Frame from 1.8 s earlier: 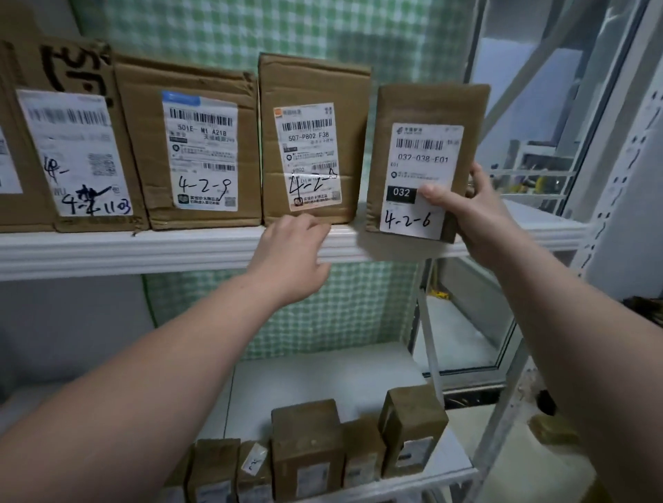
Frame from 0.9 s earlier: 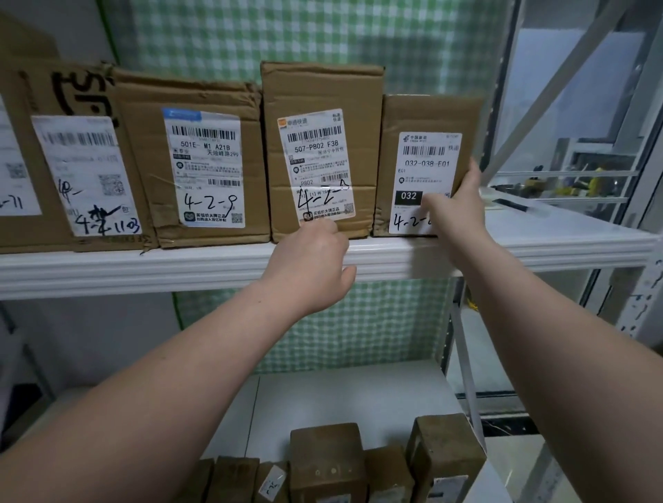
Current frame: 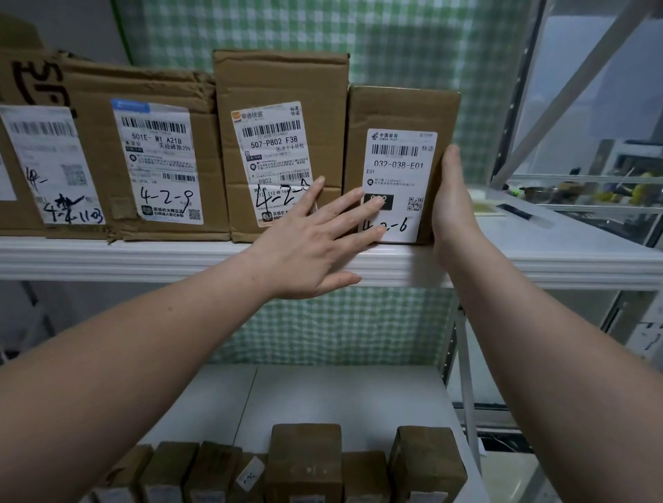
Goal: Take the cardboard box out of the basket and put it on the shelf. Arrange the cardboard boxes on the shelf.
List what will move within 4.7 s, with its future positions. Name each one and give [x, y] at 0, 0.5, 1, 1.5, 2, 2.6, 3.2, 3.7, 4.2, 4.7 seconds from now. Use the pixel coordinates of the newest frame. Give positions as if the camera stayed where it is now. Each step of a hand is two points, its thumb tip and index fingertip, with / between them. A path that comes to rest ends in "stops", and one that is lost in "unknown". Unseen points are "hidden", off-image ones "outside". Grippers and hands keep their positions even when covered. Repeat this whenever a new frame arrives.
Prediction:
left hand: [359, 273]/[377, 224] [319, 231]/[317, 225] [242, 242]/[240, 240] [59, 237]/[59, 224] outside outside outside outside outside outside
right hand: [450, 137]/[405, 162] [400, 173]/[389, 185] [276, 241]/[281, 226] [149, 231]/[128, 194] [66, 229]/[50, 203] outside [4, 190]/outside outside outside outside

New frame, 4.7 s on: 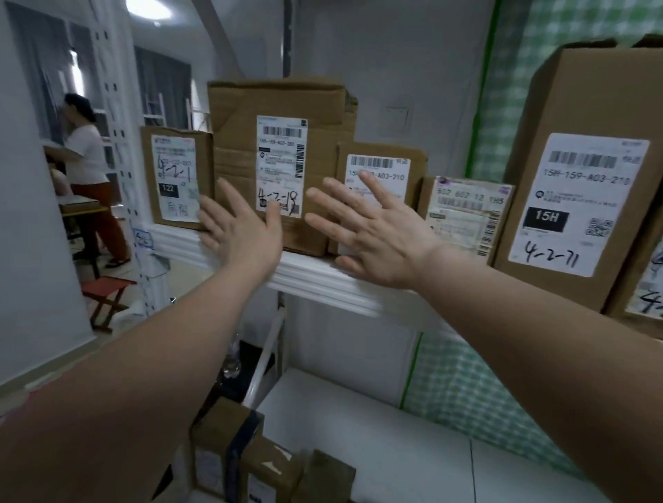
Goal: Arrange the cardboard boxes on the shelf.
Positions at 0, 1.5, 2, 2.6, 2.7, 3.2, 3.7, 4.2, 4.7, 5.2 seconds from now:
left hand: [271, 198]/[216, 180] [210, 499]/[190, 484] [227, 496]/[203, 483] [229, 463]/[220, 438] [232, 452]/[231, 428] [222, 452]/[226, 440] [226, 450]/[226, 439] [266, 473]/[268, 444] [285, 495]/[285, 461] outside
right hand: [333, 256]/[308, 209] outside outside outside outside outside outside outside outside outside

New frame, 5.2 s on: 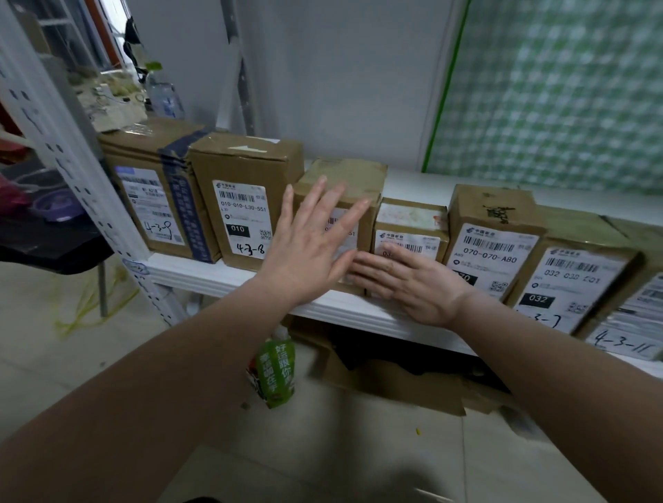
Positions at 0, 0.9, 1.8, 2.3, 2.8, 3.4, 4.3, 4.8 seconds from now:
left hand: [356, 247]/[360, 190] [501, 263]/[530, 213] [590, 352]/[643, 324] [598, 383]/[660, 343] [626, 392]/outside outside outside outside
right hand: [384, 286]/[352, 261] [500, 315]/[460, 284] outside outside outside outside outside outside

